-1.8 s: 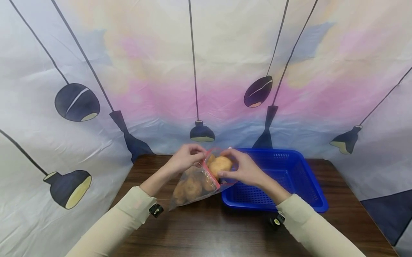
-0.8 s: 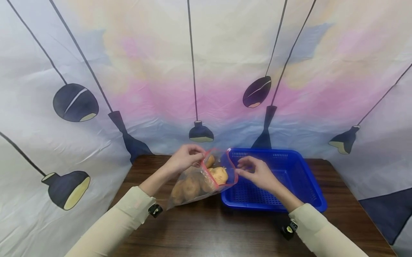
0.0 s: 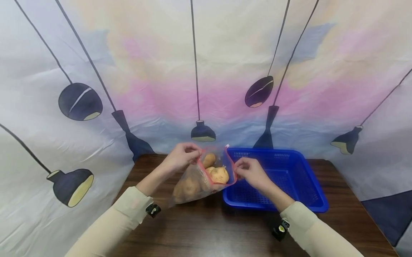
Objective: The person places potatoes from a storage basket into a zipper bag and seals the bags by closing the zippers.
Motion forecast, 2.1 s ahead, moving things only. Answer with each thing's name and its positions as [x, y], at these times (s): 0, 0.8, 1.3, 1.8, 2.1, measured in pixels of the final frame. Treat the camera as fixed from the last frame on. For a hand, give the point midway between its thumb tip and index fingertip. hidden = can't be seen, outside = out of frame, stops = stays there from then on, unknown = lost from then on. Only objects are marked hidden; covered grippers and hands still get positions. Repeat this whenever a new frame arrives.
left hand: [196, 154] [177, 145] [183, 157] [187, 171] [186, 176]
right hand: [230, 170] [217, 154] [219, 154] [221, 138] [215, 138]

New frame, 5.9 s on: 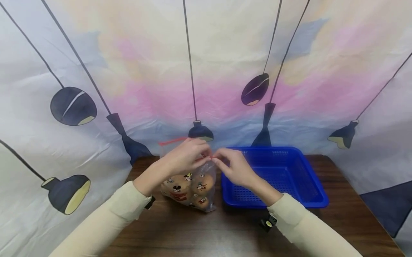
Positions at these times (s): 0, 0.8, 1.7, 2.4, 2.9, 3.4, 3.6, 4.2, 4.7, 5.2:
clear cartoon-print zipper bag with red seal, containing potatoes: [189, 181] [189, 181] [193, 180] [195, 179] [195, 178] [193, 179] [193, 180] [181, 175] [176, 183] [177, 190]
yellow potato: [180, 185] [181, 185] [189, 185] [191, 184] [191, 182] [191, 182] [189, 185] [177, 191] [170, 193] [174, 199]
left hand: [206, 160] [192, 159] [167, 156] [155, 155] [156, 155] [168, 174] [167, 175] [152, 168] [147, 178] [149, 184]
right hand: [206, 161] [212, 161] [224, 161] [226, 160] [219, 168] [214, 173] [212, 173] [204, 160] [195, 167] [193, 181]

